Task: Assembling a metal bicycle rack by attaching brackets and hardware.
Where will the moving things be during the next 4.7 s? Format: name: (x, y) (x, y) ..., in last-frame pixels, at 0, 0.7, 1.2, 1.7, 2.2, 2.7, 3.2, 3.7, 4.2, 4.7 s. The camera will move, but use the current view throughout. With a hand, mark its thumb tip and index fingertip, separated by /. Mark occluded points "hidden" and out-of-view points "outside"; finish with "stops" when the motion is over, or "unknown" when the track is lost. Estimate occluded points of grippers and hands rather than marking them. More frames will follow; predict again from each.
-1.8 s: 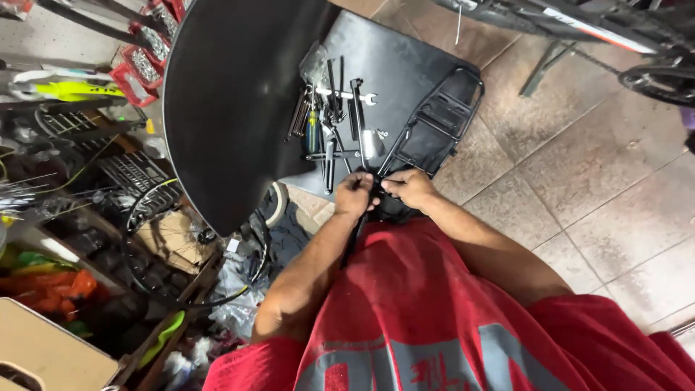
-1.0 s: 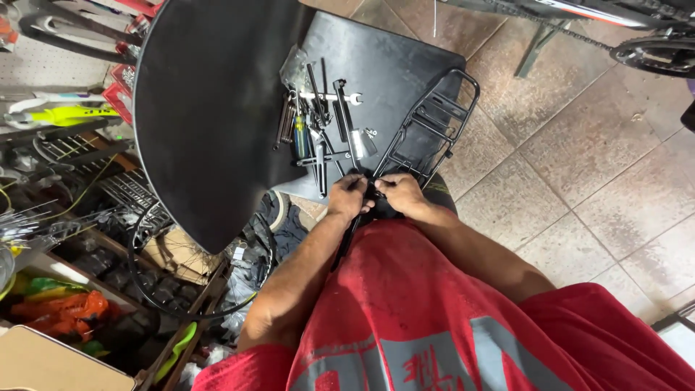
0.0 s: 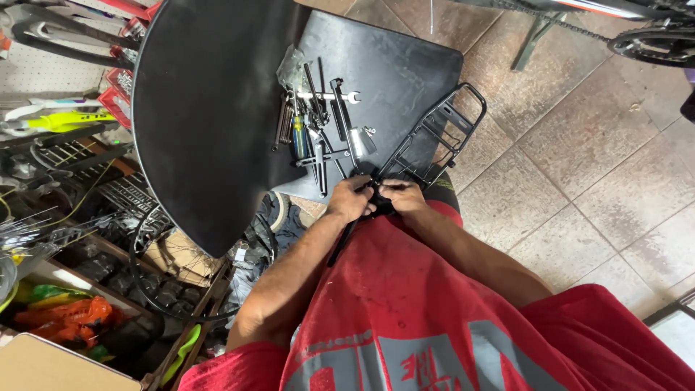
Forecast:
black rack support leg: (347, 229) (348, 218) (356, 206) (357, 206) (357, 206) (356, 208) (341, 235) (349, 228) (358, 221) (366, 218)
left hand: (373, 190)/(372, 181) (370, 197)/(370, 184) (368, 201)/(366, 186) (369, 204)/(368, 188) (369, 205)/(368, 191) (370, 205)/(369, 191) (367, 205)/(365, 190) (374, 207)/(368, 195) (381, 200)/(371, 192) (387, 193)/(376, 200)

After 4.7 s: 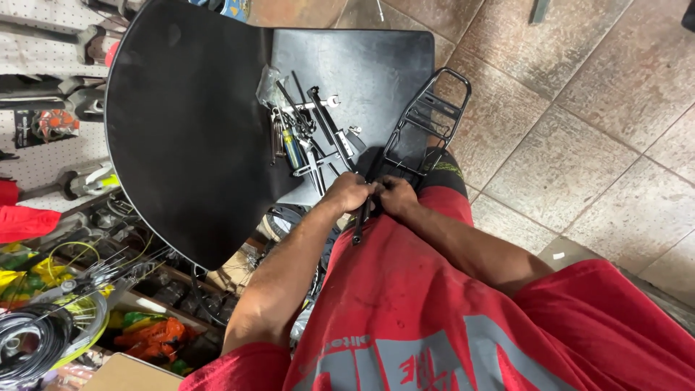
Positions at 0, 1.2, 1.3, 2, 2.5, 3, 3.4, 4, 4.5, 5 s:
black metal bicycle rack: (426, 129) (375, 114) (374, 104) stops
black rack support leg: (364, 213) (399, 106) (415, 92) (421, 99) (436, 74) (420, 97) (401, 89) (398, 81) stops
black rack support leg: (315, 171) (315, 171) (315, 171) (314, 163) (331, 164) (365, 153) (350, 166) (336, 170) (363, 185) (460, 202)
left hand: (378, 185)/(373, 193) (372, 78)/(370, 75) (389, 66)/(387, 64) (319, 169)/(309, 166) (333, 167)/(333, 158) (365, 158)/(361, 134) (332, 141)/(360, 148) (321, 157)/(328, 164) (359, 185)/(364, 176) (452, 205)/(452, 193)
right hand: (375, 184)/(375, 185) (407, 125)/(409, 107) (407, 118)/(405, 108) (399, 127)/(398, 76) (409, 98)/(410, 61) (402, 119)/(417, 111) (384, 108)/(388, 109) (343, 155)/(338, 146) (357, 153)/(374, 187) (455, 165)/(458, 201)

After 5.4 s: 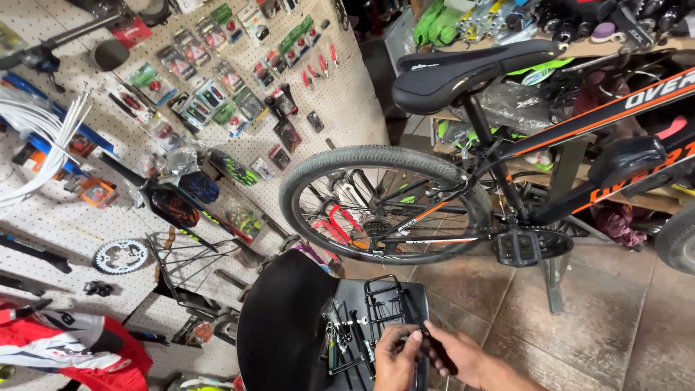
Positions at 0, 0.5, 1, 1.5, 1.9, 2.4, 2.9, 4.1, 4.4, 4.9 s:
black rack support leg: (427, 342) (431, 346) (428, 344) (428, 344) (426, 340) (429, 349) (410, 351) (426, 342) stops
left hand: (418, 333)/(419, 330) (422, 332)/(422, 331) (419, 329)/(419, 329) (420, 329)/(420, 330) (421, 328)/(422, 331) (426, 344)/(425, 331) (390, 305)/(383, 302) (421, 330)/(421, 329) stops
right hand: (424, 322)/(427, 347) (426, 323)/(428, 344) (424, 322)/(432, 345) (426, 323)/(431, 342) (431, 329)/(428, 324) (427, 327)/(424, 339) (416, 350)/(420, 363) (427, 331)/(423, 345) (427, 339)/(419, 332) (426, 332)/(423, 341)

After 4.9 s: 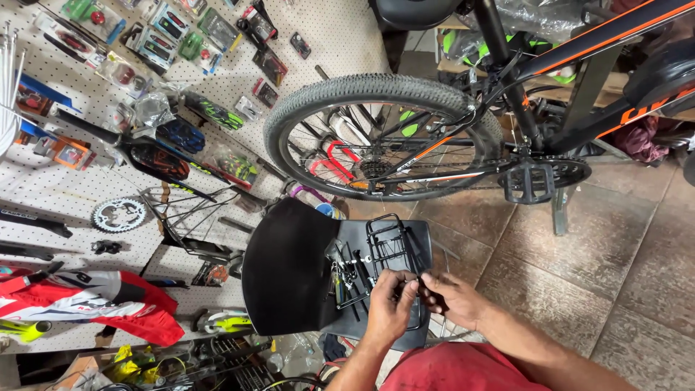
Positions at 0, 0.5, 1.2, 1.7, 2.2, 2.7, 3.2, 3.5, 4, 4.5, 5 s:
black rack support leg: (422, 289) (420, 287) (418, 286) (415, 285) (413, 284) (413, 280) (411, 282) (409, 282) (406, 285) (422, 310) (402, 350)
left hand: (415, 283)/(414, 282) (416, 282)/(412, 280) (411, 279)/(409, 280) (407, 279)/(406, 281) (407, 279)/(406, 280) (405, 278)/(404, 278) (405, 281)/(404, 282) (400, 284)/(400, 284) (391, 281)/(396, 282) (426, 312)/(425, 303) (404, 332)/(405, 328)
right hand: (425, 278)/(423, 287) (422, 277)/(416, 286) (419, 274)/(418, 288) (418, 280)/(414, 278) (419, 286)/(417, 274) (417, 287)/(415, 273) (414, 283)/(413, 274) (414, 282)/(413, 282) (419, 284)/(414, 282) (428, 298)/(426, 299) (436, 302)/(436, 303)

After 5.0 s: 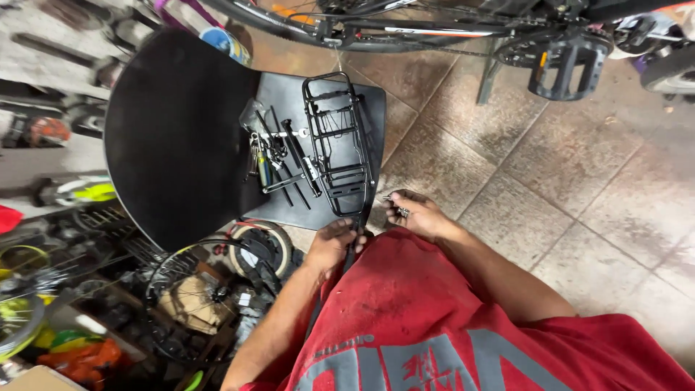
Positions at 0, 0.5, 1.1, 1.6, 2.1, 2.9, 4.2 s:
black metal bicycle rack: (338, 143) (338, 143) (338, 143) (327, 116) (336, 129) stops
black rack support leg: (365, 141) (365, 141) (370, 133) (368, 91) (361, 54) stops
black rack support leg: (353, 248) (345, 202) (352, 171) (337, 146) (320, 142) (370, 160) (373, 158)
small silver bolt: (389, 200) (394, 185) hidden hidden (383, 139) (385, 139) (375, 146)
left hand: (358, 232)/(355, 222) (344, 195)/(345, 188) (368, 151)/(367, 157) (343, 65)/(352, 75) (324, 131)/(334, 133) (370, 152)/(376, 159) (375, 164)/(373, 162)
right hand: (393, 196)/(392, 198) (395, 181)/(396, 184) (391, 181)/(387, 169) (367, 110)/(369, 110) (385, 137)/(388, 138) (388, 139)/(386, 138) (378, 145)/(378, 141)

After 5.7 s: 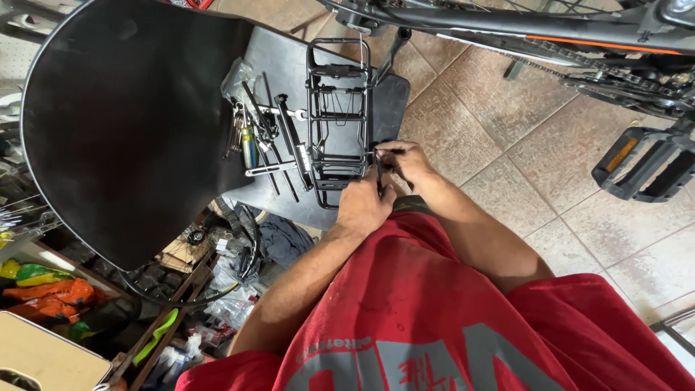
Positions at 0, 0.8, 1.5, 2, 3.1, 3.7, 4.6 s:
black rack support leg: (379, 179) (364, 186) (369, 187) (369, 187) (352, 188) (354, 190) (356, 193)
left hand: (391, 187)/(377, 179) (369, 172)/(363, 163) (368, 170)/(362, 153) (360, 163)/(361, 153) (357, 165)/(359, 156) (376, 185)/(379, 179) (358, 170)/(355, 164)
right hand: (378, 153)/(377, 145) (368, 156)/(369, 152) (370, 155)/(373, 153) (372, 155)/(376, 154) (368, 149)/(369, 166) (392, 139)/(364, 164) (363, 169)/(368, 166)

